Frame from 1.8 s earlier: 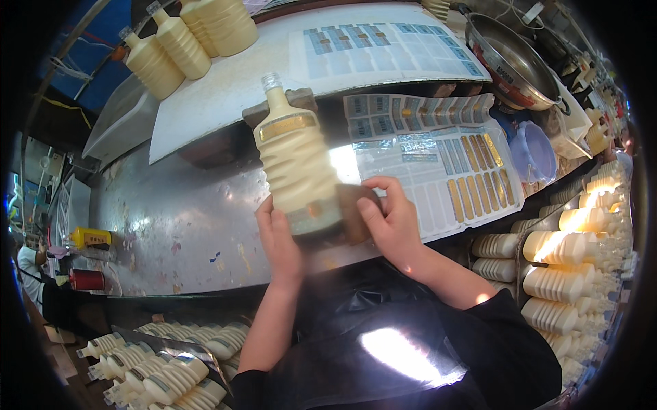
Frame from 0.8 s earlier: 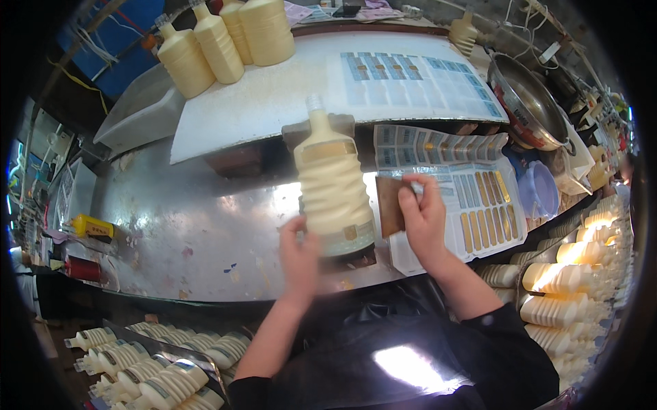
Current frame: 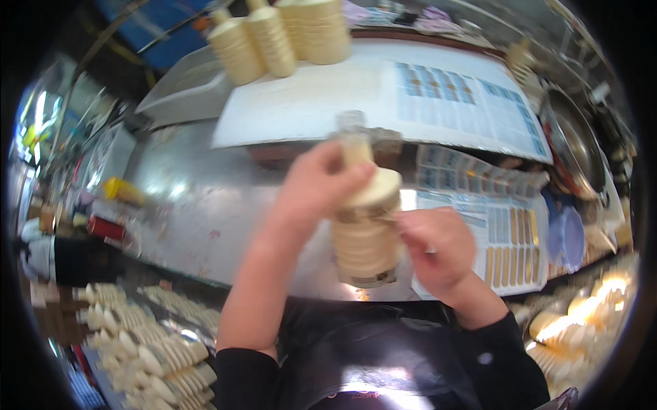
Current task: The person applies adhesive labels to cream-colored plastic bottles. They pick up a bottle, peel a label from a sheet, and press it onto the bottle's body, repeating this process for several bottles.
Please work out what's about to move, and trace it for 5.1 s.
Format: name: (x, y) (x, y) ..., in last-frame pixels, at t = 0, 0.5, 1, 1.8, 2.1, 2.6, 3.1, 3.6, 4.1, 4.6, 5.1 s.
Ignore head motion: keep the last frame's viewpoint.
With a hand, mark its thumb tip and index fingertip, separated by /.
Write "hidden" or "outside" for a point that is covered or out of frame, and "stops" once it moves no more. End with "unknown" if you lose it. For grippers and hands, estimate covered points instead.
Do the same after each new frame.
cream ribbed bottle: (365, 220) (292, 286) outside outside outside outside outside stops
brown flat scraper: (407, 174) (398, 177) (313, 168) (282, 122) (294, 134) (281, 176) (333, 192) (437, 205) (411, 205) (419, 204) (398, 167)
green plastic sheet: hidden (199, 291) (199, 291) (199, 291) (199, 291) (199, 291) (199, 291) (203, 291) (138, 307) (62, 323) (75, 361)
left hand: (367, 169)/(364, 159) (324, 364)/(326, 372) outside outside outside outside (254, 317)/(220, 309) (234, 283)/(220, 284) (120, 310)/(115, 307) unknown
right hand: (406, 229)/(403, 222) (413, 165)/(410, 140) (317, 149)/(307, 134) (278, 112)/(272, 104) (283, 121)/(278, 113) (275, 163)/(271, 154) (332, 176)/(321, 163) (438, 187)/(431, 174) (411, 187)/(402, 175) (415, 186)/(405, 174) (400, 150)/(389, 142)

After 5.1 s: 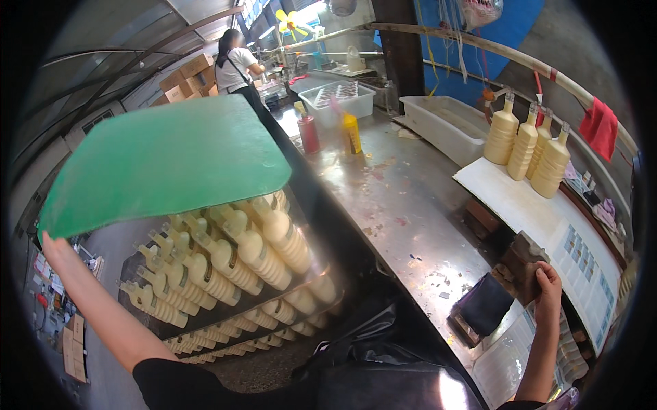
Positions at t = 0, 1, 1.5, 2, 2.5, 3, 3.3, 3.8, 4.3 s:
cream ribbed bottle: (523, 151) (523, 151) (523, 151) (523, 151) (523, 151) (523, 151) (523, 151) (514, 147) (522, 223)
brown flat scraper: (531, 281) (517, 276) (518, 289) (519, 294) (515, 292) (530, 291) (536, 325) (529, 325) (536, 308)
green plastic sheet: (169, 159) (192, 212) (191, 213) (191, 211) (207, 206) (264, 155) stops
left hand: (47, 226)/(52, 221) (195, 262)/(191, 224) (221, 242)/(224, 221) (207, 234)/(208, 216) (215, 255)/(215, 236) (346, 244)/(351, 209) (498, 169)/(502, 136) (529, 116)/(517, 107) (548, 157)/(553, 161)
right hand: (540, 271)/(538, 262) (523, 265)/(521, 258) (524, 278)/(524, 271) (525, 281)/(525, 274) (520, 282)/(519, 275) (541, 286)/(540, 274) (544, 321)/(544, 307) (533, 331)/(535, 308) (537, 287)/(546, 276)

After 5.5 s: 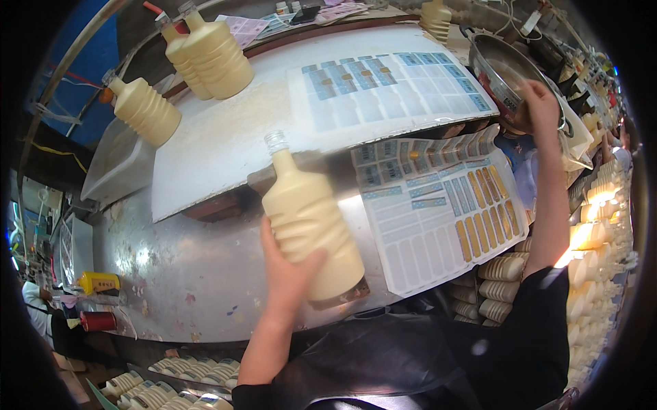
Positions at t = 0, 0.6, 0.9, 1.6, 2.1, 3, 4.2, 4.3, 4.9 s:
cream ribbed bottle: (311, 228) (288, 245) (286, 242) (296, 227) (303, 226) (319, 237) (312, 242) stops
brown flat scraper: (520, 115) hidden hidden hidden hidden (358, 231) (357, 235) (357, 235) (358, 228)
long blue strip label: hidden hidden hidden (427, 253) (438, 267) (301, 205) (297, 209) stops
left hand: (319, 253)/(268, 216) (296, 261)/(254, 226) (297, 258)/(255, 222) (306, 246)/(263, 212) (294, 242)/(266, 214) (270, 203)/(270, 197) (267, 210)/(263, 200) (267, 210)/(263, 200) (265, 215)/(258, 200)
right hand: (518, 82)/(517, 83) (521, 82)/(524, 91) (513, 99)/(516, 109) (443, 278)/(443, 262) (452, 270)/(450, 283) (322, 189)/(326, 194) (317, 187)/(320, 185) (315, 189)/(319, 186) (323, 180)/(318, 183)

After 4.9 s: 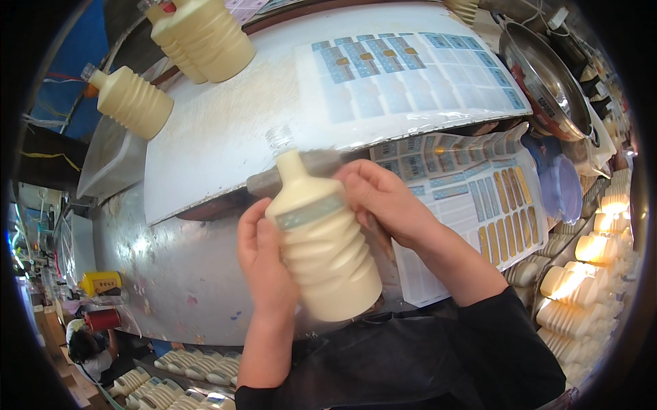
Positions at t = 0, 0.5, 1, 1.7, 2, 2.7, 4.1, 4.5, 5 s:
brown flat scraper: (381, 238) (381, 265) (392, 245) (387, 242) (385, 242) (389, 236) (337, 167) (313, 173) (296, 175)
left hand: (273, 220)/(265, 200) (296, 242)/(284, 205) (320, 243)/(280, 211) (284, 213)/(281, 197) (288, 212)/(282, 197) (283, 215)/(278, 197) (293, 227)/(281, 200) (329, 248)/(283, 197) (336, 244)/(284, 199)
right hand: (342, 181)/(335, 181) (347, 211)/(334, 191) (355, 194)/(332, 191) (345, 190)/(339, 184) (342, 190)/(337, 184) (347, 178)/(337, 182) (342, 158)/(339, 125) (326, 173)/(314, 134) (314, 178)/(293, 138)

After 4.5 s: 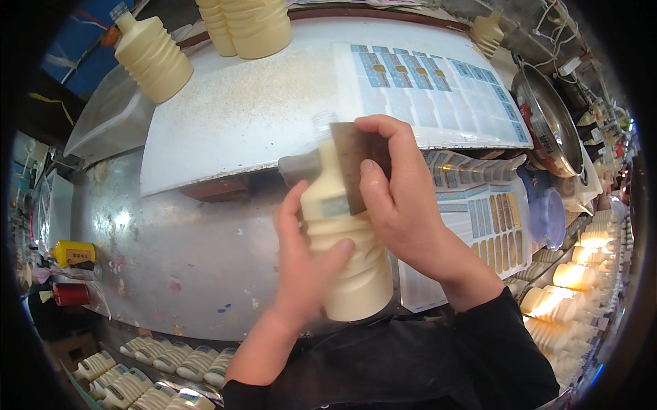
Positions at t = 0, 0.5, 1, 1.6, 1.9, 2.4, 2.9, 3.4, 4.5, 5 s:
cream ribbed bottle: (347, 244) (349, 246) (348, 244) (345, 241) (345, 239) (347, 241) (347, 240) (353, 267) (335, 241) (337, 235)
brown flat scraper: (355, 164) (341, 162) (358, 162) (368, 161) (379, 159) (369, 157) (356, 155) hidden (342, 210) (454, 107)
long blue strip label: (340, 206) (339, 205) (343, 204) (337, 202) (340, 202) (337, 204) (334, 202) hidden hidden (321, 200)
left hand: (350, 242)/(304, 186) (354, 240)/(306, 188) (320, 216)/(305, 186) (339, 198)/(305, 182) (302, 196)/(309, 184) (360, 252)/(307, 196) (361, 255)/(293, 204) (367, 247)/(321, 199) (346, 270)/(291, 221) (351, 287)/(288, 232)
right hand: (368, 166)/(363, 127) (360, 168)/(347, 125) (371, 162)/(364, 123) (381, 160)/(375, 124) (388, 164)/(387, 128) (382, 162)/(377, 126) (372, 153)/(362, 119) (305, 186)/(297, 162) (350, 212)/(341, 196) (459, 82)/(457, 80)

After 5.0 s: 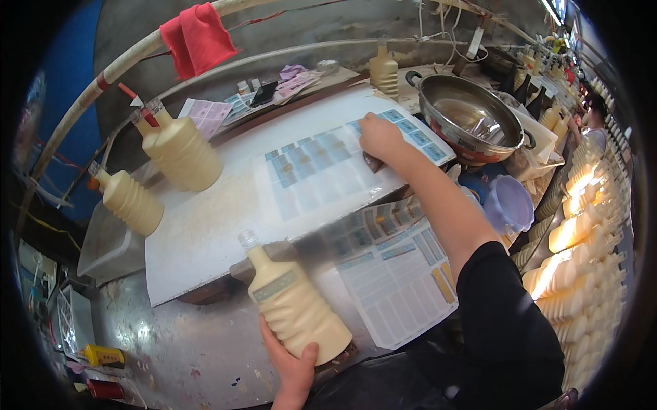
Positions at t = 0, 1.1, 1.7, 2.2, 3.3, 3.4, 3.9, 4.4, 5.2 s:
brown flat scraper: (373, 161) hidden (367, 353) (365, 354) (367, 353) (366, 353) (366, 354) (332, 326) (322, 344)
long blue strip label: (275, 286) (274, 277) stops
left hand: (316, 343)/(262, 315) (296, 354)/(269, 322) (315, 343)/(269, 324) (317, 346)/(271, 324) (312, 344)/(270, 322) (313, 345)/(271, 322) (314, 346)/(272, 323) (314, 344)/(270, 322) (287, 343)/(268, 324)
right hand: (366, 137)/(367, 135) (344, 347)/(326, 346) (330, 337)/(337, 304) (327, 337)/(337, 305) (329, 334)/(337, 302) (329, 335)/(337, 302) (329, 336)/(338, 302) (334, 327)/(327, 311) (333, 353)/(327, 341)

